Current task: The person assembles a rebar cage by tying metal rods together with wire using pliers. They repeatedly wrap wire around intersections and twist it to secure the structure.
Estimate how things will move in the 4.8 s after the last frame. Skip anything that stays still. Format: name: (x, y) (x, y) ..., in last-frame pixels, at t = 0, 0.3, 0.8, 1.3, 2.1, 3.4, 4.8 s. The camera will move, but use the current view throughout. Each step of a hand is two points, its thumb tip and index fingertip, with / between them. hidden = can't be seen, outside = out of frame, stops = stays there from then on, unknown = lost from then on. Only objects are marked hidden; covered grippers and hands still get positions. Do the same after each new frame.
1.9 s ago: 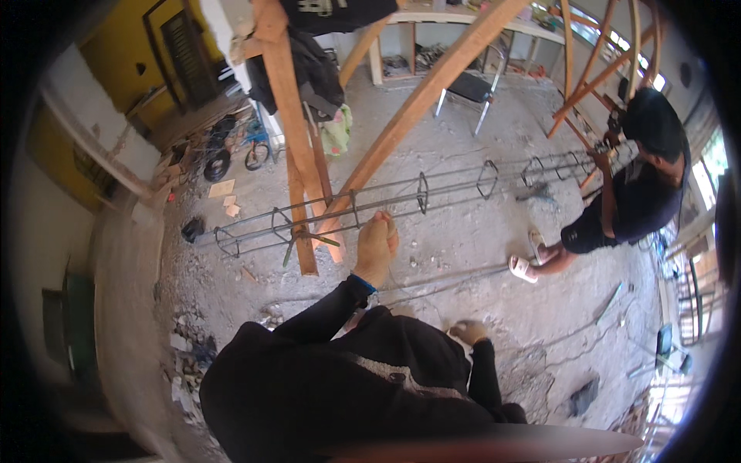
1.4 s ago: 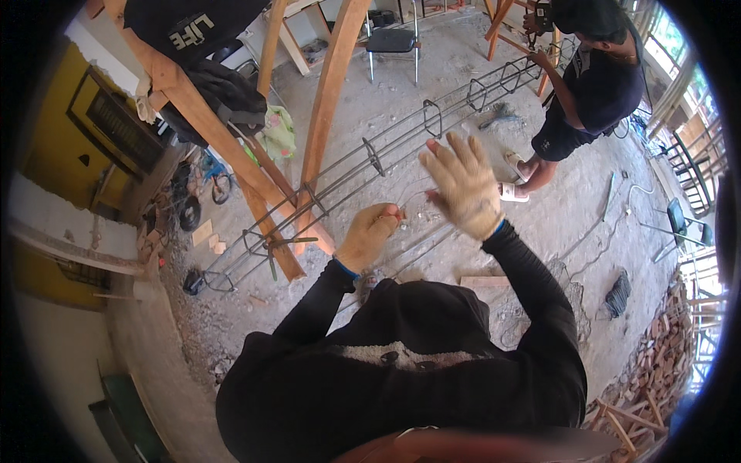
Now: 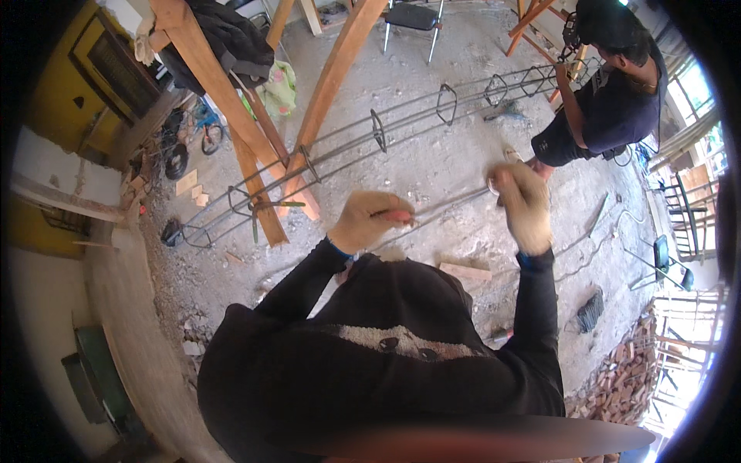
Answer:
thin metal tie wire: (446, 199) (411, 212) (443, 225) (439, 206) (396, 83) (357, 220) (332, 163)
left hand: (398, 221)/(405, 213) (378, 194)/(379, 183) (436, 229)/(430, 219) (425, 222)/(421, 222) (373, 123)/(389, 123) (335, 193)/(339, 194) (327, 162)/(340, 161)
right hand: (495, 183)/(490, 180) (452, 250)/(452, 244) (453, 235)/(453, 230) (456, 195)/(451, 204) (418, 161)/(436, 138) (389, 242)/(381, 238) (328, 155)/(321, 140)

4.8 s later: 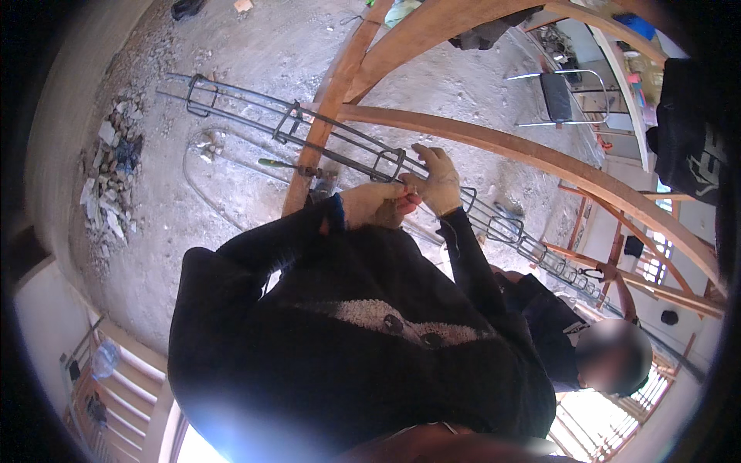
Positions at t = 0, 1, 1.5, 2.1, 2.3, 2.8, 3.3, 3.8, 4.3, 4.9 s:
thin metal tie wire: (403, 184) (403, 159) (392, 159) (409, 152) (426, 150) (407, 153) (410, 155) (440, 104) (427, 83) (425, 89)
left hand: (402, 183)/(410, 191) (395, 164)/(400, 167) (380, 191)/(387, 192) (405, 181)/(409, 164) (430, 174)/(441, 156) (405, 195)/(416, 182) (412, 183)/(413, 172) (417, 119)/(417, 121) (388, 91)/(391, 97) (381, 88)/(371, 94)
right hand: (408, 172)/(417, 151) (402, 148)/(398, 150) (404, 129)/(400, 128) (409, 128)/(405, 125) (407, 128)/(404, 122) (409, 132)/(405, 133) (402, 136)/(397, 131) (402, 137)/(397, 129) (406, 137)/(406, 130) (401, 144)/(403, 138)

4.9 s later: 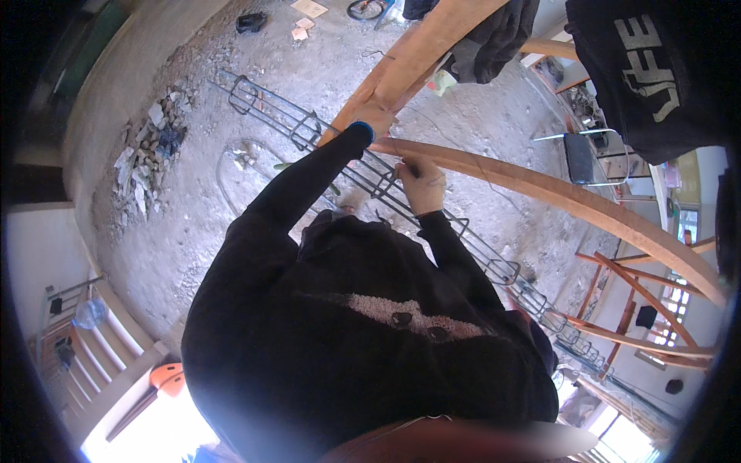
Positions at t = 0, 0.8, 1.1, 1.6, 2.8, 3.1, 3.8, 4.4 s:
thin metal tie wire: (431, 122) (399, 155) (384, 168) (387, 164) (382, 202) (395, 211) (370, 214) (360, 217)
left hand: (393, 118)/(386, 123) (401, 129)/(398, 123) (380, 173)/(372, 167) (384, 177)/(376, 174) (399, 263)/(393, 240) (411, 283)/(421, 253) (348, 267)/(348, 250) (325, 266)/(328, 269)
right hand: (402, 167)/(404, 163) (388, 174)/(391, 162) (389, 163)/(392, 158) (389, 164)/(394, 162) (395, 161)/(398, 160) (380, 168)/(395, 163) (376, 174)/(392, 161) (392, 171)/(396, 161)

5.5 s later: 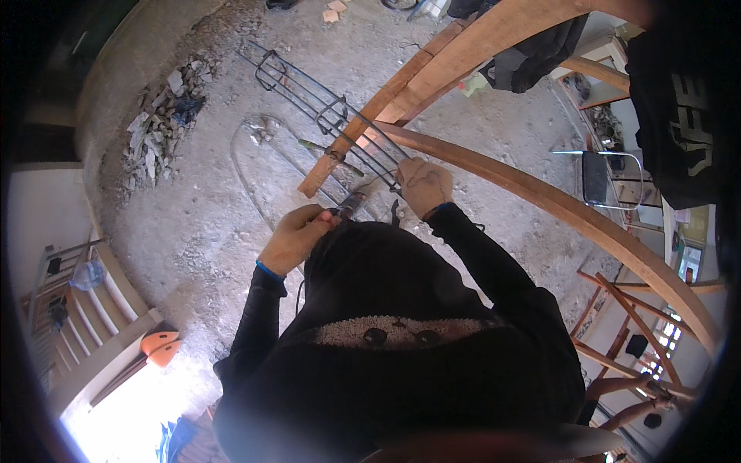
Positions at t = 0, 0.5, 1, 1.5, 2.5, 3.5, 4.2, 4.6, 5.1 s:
thin metal tie wire: (365, 189) (397, 191) (412, 182) (413, 177) (426, 168) (448, 175) (437, 174) (434, 162) (436, 157)
left hand: (328, 218)/(333, 223) (395, 200)/(384, 183) (392, 182)/(389, 183) (397, 183)/(397, 187) (427, 160)/(420, 171) (451, 171)/(442, 176) (439, 199)/(423, 191) (433, 181)/(418, 177) (436, 173)/(427, 167)
right hand: (396, 172)/(402, 169) (405, 193)/(404, 187) (435, 184)/(438, 176) (430, 172)/(432, 163) (415, 177)/(426, 170) (437, 176)/(433, 173) (454, 174)/(443, 174) (450, 158)/(442, 165) (453, 152)/(445, 158)

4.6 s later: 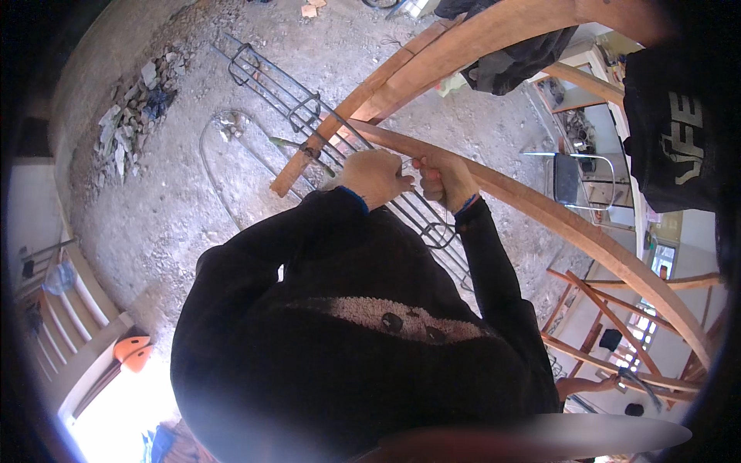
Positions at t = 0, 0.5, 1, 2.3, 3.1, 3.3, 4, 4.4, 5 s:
thin metal tie wire: (409, 162) (411, 157) (408, 168) (401, 174) (401, 174) (401, 174) (396, 205) (407, 197) (412, 196)
green-handled pincer pliers: (303, 148) (303, 148) (303, 148) (303, 148) (289, 137) (303, 124) (464, 203) (461, 204) (439, 171)
left hand: (408, 182)/(392, 177) (411, 174)/(402, 167) (395, 166)/(388, 164) (300, 158)/(286, 127) (277, 142)/(273, 124) (306, 137)/(306, 115) (394, 172)/(373, 168) (407, 202)/(406, 216) (406, 197)/(409, 209)
right hand: (426, 159)/(417, 165) (429, 153)/(420, 158) (431, 173)/(423, 176) (412, 174)/(416, 161) (440, 192)/(443, 182) (442, 189)/(457, 168) (467, 248)/(459, 204) (476, 240)/(463, 224) (459, 179)/(447, 163)

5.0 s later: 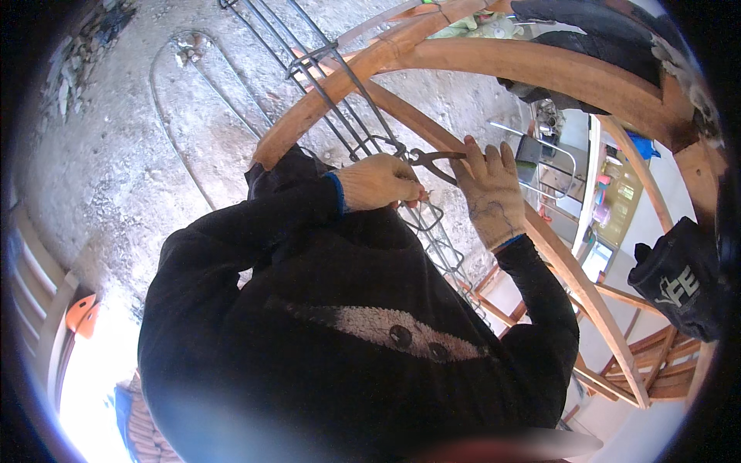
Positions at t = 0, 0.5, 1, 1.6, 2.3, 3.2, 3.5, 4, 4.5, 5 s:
thin metal tie wire: (417, 185) (420, 187) (410, 157) (420, 125) (431, 88) hidden hidden (426, 107) (463, 96) (471, 101)
green-handled pincer pliers: (449, 163) (443, 160) (444, 163) (434, 151) (435, 149) (450, 155) (437, 145) (434, 156) (431, 154) (434, 160)
left hand: (419, 193)/(414, 200) (424, 199)/(412, 204) (404, 148)/(400, 154) (431, 37)/(417, 4) (433, 186)/(450, 128) (452, 166)/(441, 108) (446, 160)/(446, 120) (420, 128)/(430, 91) (468, 125)/(467, 127) (473, 134)/(471, 137)
right hand: (470, 180)/(461, 160) (462, 176)/(456, 162) (456, 169)/(458, 163) (454, 176)/(455, 162) (445, 173)/(446, 157) (473, 172)/(476, 156) (455, 146)/(456, 130) (447, 144)/(447, 147) (466, 154)/(463, 159) (467, 173)/(468, 172)

